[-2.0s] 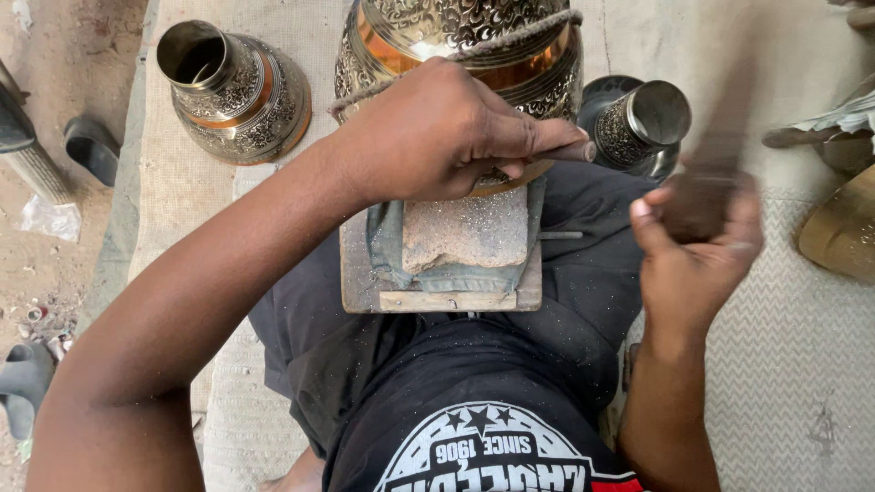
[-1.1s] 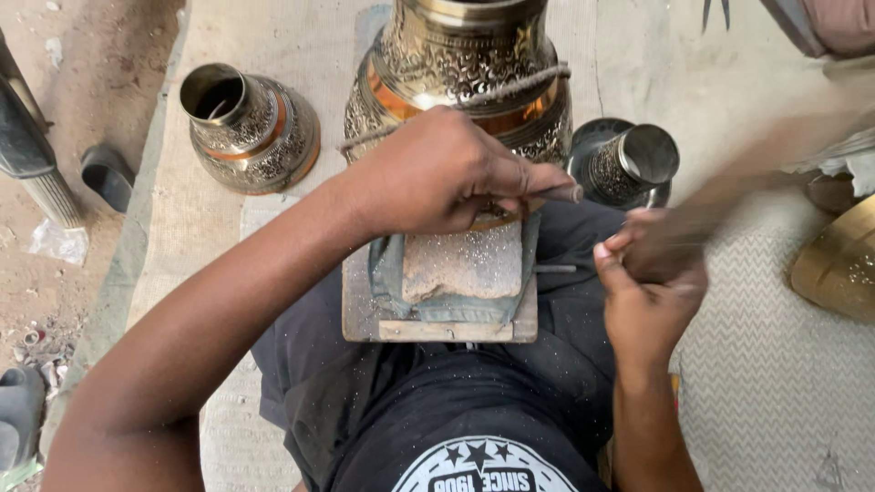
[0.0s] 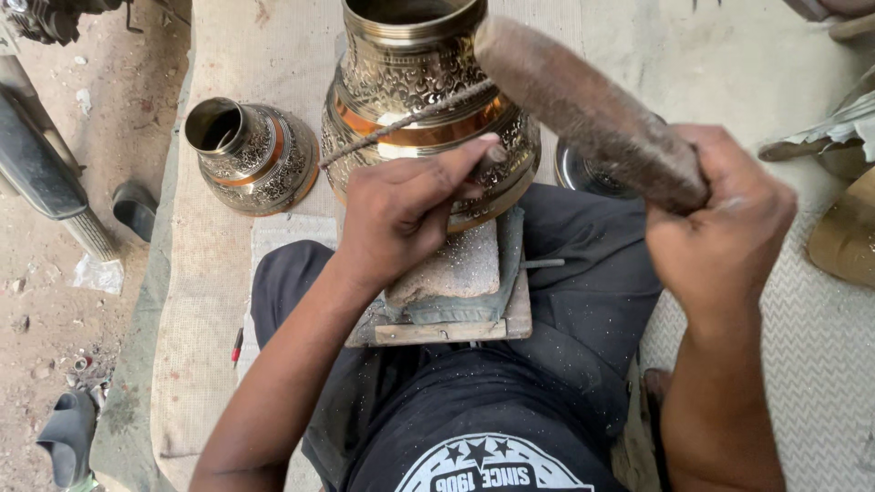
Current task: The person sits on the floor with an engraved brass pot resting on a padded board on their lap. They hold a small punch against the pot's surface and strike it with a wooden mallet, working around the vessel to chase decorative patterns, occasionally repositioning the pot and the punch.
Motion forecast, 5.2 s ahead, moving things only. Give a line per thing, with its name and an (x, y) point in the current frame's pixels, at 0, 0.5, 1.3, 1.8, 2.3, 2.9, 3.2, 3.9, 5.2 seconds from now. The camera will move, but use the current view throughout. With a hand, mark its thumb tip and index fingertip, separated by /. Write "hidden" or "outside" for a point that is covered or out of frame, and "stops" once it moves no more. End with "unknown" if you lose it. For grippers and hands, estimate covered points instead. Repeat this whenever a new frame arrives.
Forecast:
wooden mallet stick: (595, 116) (620, 127) (667, 78) (505, 132) (680, 101) (501, 108) (495, 121) (458, 137) (722, 84)
small metal punch: (491, 157) (482, 157) (491, 155) (471, 180) (473, 154) (461, 160) (451, 167) hidden (441, 150)
left hand: (452, 181)/(492, 138) (441, 188)/(474, 153) (443, 192)/(486, 141) (452, 185)/(488, 138) (450, 182)/(470, 150) (434, 181)/(466, 147) (436, 180)/(456, 166) (435, 173)/(447, 179) (431, 162)/(454, 117)
right hand: (661, 167)/(659, 144) (613, 142)/(620, 118) (606, 160)/(608, 131) (604, 152)/(593, 119) (616, 85)/(645, 40) (621, 107)/(645, 68) (628, 125)/(617, 95) (613, 133)/(604, 107) (656, 99)/(668, 77)

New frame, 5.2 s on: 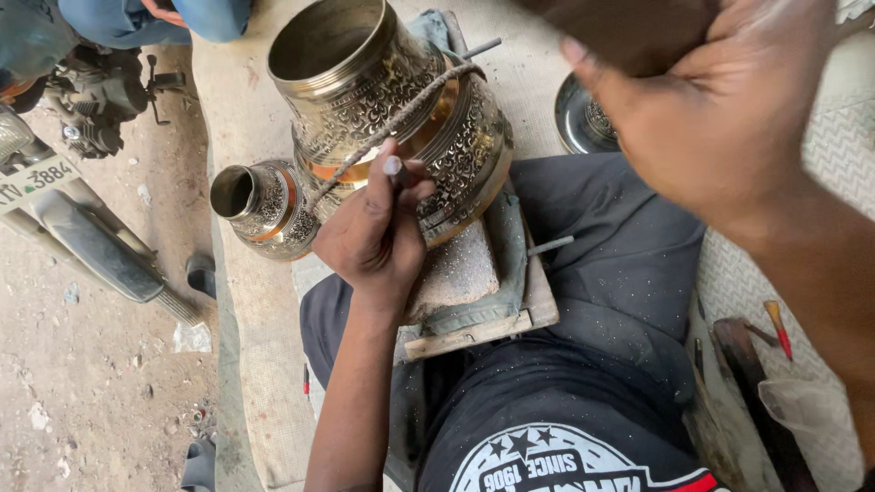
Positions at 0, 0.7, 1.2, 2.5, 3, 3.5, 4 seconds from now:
wooden mallet stick: (629, 27) (337, 75) (418, 141) (265, 27) (229, 73) (317, 37) (232, 57)
small metal punch: (392, 169) (382, 162) hidden (311, 211) (275, 202) (273, 207) (282, 200)
large engraved brass pot: (396, 123) (396, 123) (396, 123) (383, 148) (387, 150) (395, 133) (393, 138)
left hand: (393, 180)/(387, 138) (388, 186)/(378, 140) (389, 189)/(385, 145) (321, 219)/(294, 189) (294, 201)/(267, 181) (291, 209)/(259, 187) (302, 204)/(275, 181)
right hand: (570, 62)/(566, 40) (587, 85)/(535, 58) (549, 103)/(490, 63) (314, 96)/(321, 35) (314, 105)/(337, 56) (367, 94)/(383, 50) (309, 105)/(342, 52)

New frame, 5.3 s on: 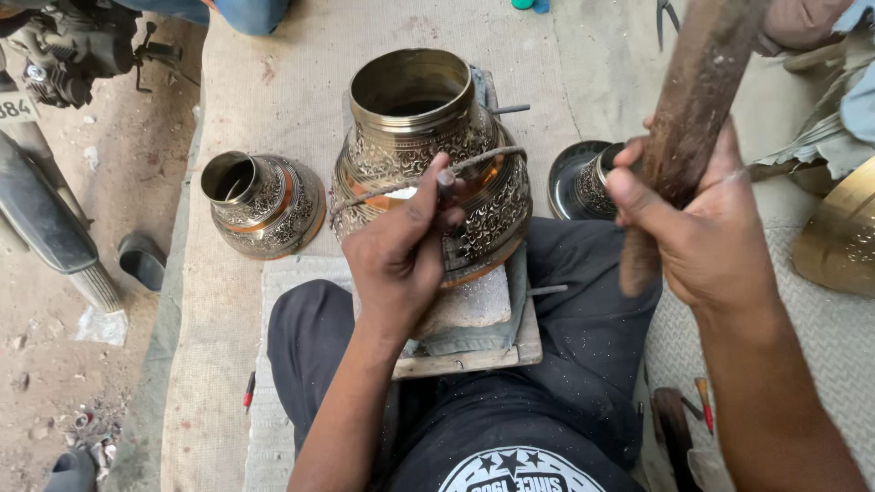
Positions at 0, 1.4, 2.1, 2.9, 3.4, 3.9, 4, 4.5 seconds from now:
wooden mallet stick: (690, 109) (501, 80) outside (622, 132) (646, 139) (582, 115) (503, 185) (530, 135)
small metal punch: (446, 184) (436, 177) (449, 155) (291, 186) (481, 189) (468, 203) (468, 201) (469, 190)
left hand: (436, 215)/(441, 154) (429, 211)/(431, 151) (442, 198)/(433, 140) (333, 205)/(296, 162) (449, 224)/(479, 164) (442, 223)/(475, 182) (441, 222)/(474, 178) (438, 223)/(468, 177)
right hand: (617, 175)/(651, 125) (607, 133)/(574, 91) (626, 117)/(621, 76) (575, 223)/(603, 195) (589, 246)/(626, 200) (617, 190)/(608, 175) (621, 185)/(604, 168) (629, 187)/(607, 155)

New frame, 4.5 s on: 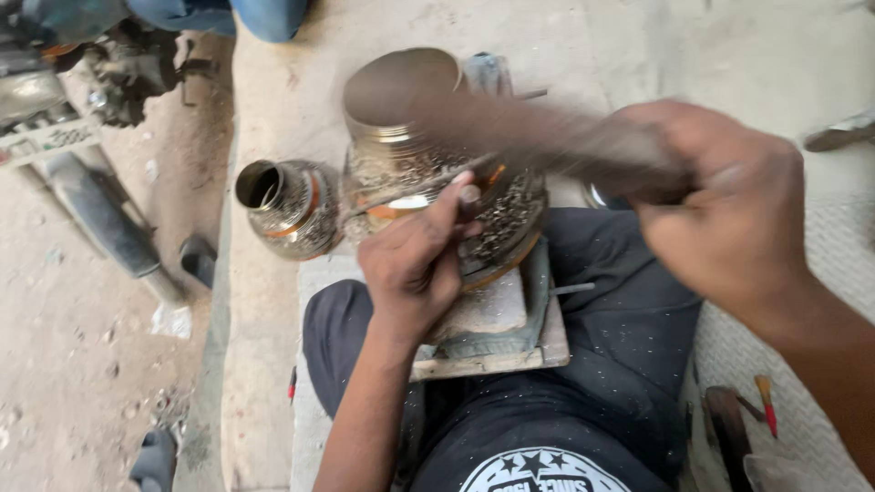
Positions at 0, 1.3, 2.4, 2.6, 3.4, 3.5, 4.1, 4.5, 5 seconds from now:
wooden mallet stick: (533, 134) (532, 163) (698, 199) (702, 206) (570, 197) (581, 208) (727, 266) (705, 248) (564, 223)
small metal punch: (469, 198) (483, 207) (493, 226) (493, 227) (523, 243) (526, 258) (527, 249) (526, 244) (519, 251)
left hand: (442, 233)/(465, 187) (457, 238)/(486, 193) (465, 243)/(493, 221) (464, 243)/(498, 219) (476, 255)/(520, 231) (479, 260)/(526, 238) (475, 262)/(522, 238) (474, 258)/(520, 238) (475, 254)/(520, 242)
right hand: (647, 185)/(618, 152) (674, 229)/(650, 195) (623, 223)/(626, 203) (623, 222)/(626, 202) (641, 255)/(636, 235) (653, 255)/(646, 238) (634, 258)/(670, 237) (614, 263)/(635, 244) (612, 257)/(625, 243)

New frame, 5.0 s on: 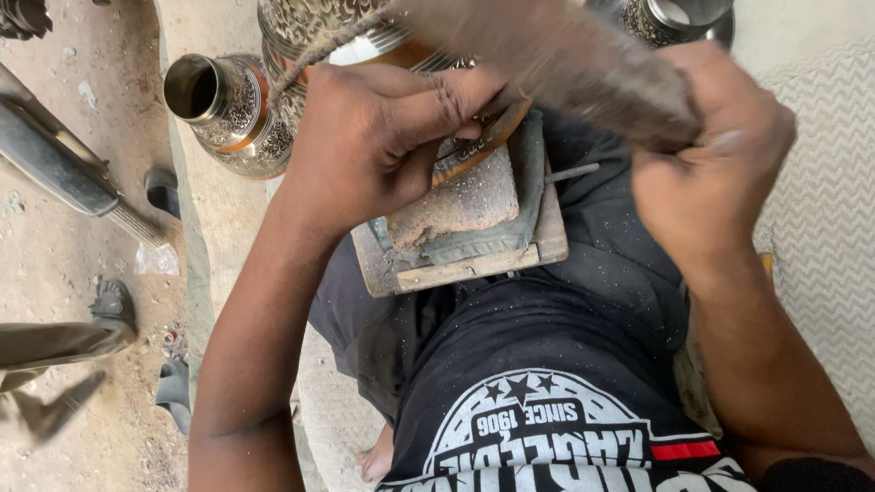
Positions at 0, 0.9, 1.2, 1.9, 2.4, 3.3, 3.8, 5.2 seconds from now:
wooden mallet stick: (561, 61) (671, 70) (636, 83) (647, 68) (693, 78) (514, 82) (776, 113) (655, 35)
small metal punch: (500, 101) (427, 120) (450, 133) (441, 113) (443, 115) (428, 131) (476, 120) (467, 112)
left hand: (444, 117)/(501, 82) (386, 128)/(415, 93) (394, 148)/(439, 110) (409, 138)/(420, 100) (407, 139)/(418, 119) (405, 143)/(425, 118) (428, 149)/(470, 102) (405, 140)/(454, 102)
right hand: (623, 105)/(643, 77) (588, 160)/(631, 130) (611, 144)/(639, 126) (603, 129)/(630, 107) (586, 121)/(617, 90) (577, 131)/(586, 111) (652, 106)/(694, 83) (585, 118)/(607, 61)

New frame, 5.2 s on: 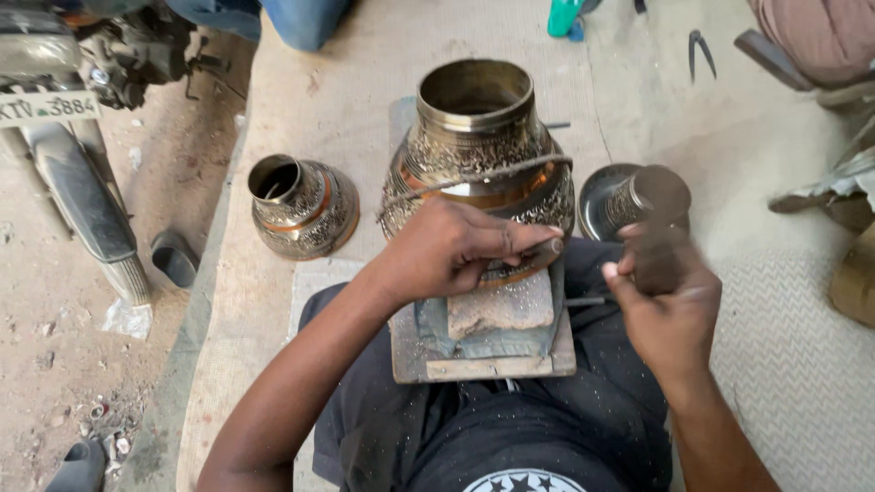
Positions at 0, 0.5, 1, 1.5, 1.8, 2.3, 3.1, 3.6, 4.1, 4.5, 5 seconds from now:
wooden mallet stick: (660, 230) (576, 238) (666, 162) (540, 211) (645, 157) (650, 186) (574, 144) (727, 138) (645, 147) (610, 156) (507, 203)
small metal punch: (543, 250) (537, 240) (532, 229) (529, 225) (528, 222) (537, 220) (515, 200) (506, 213) (507, 216) (506, 215) hidden
left hand: (488, 259)/(540, 243) (494, 254)/(536, 240) (502, 249)/(535, 212) (487, 245)/(526, 210) (501, 242)/(528, 207) (496, 238)/(534, 207) (505, 229)/(519, 189) (492, 228)/(510, 194) (484, 233)/(504, 200) (488, 232)/(504, 203) (483, 238)/(504, 203)
right hand: (610, 270)/(629, 238) (603, 270)/(614, 247) (674, 227)/(696, 205) (654, 220)/(653, 198) (643, 211)/(650, 191) (643, 210)/(636, 186) (679, 197)/(657, 164) (653, 150)/(658, 120) (679, 174)/(650, 160) (663, 188)/(632, 170) (650, 192)/(613, 174)

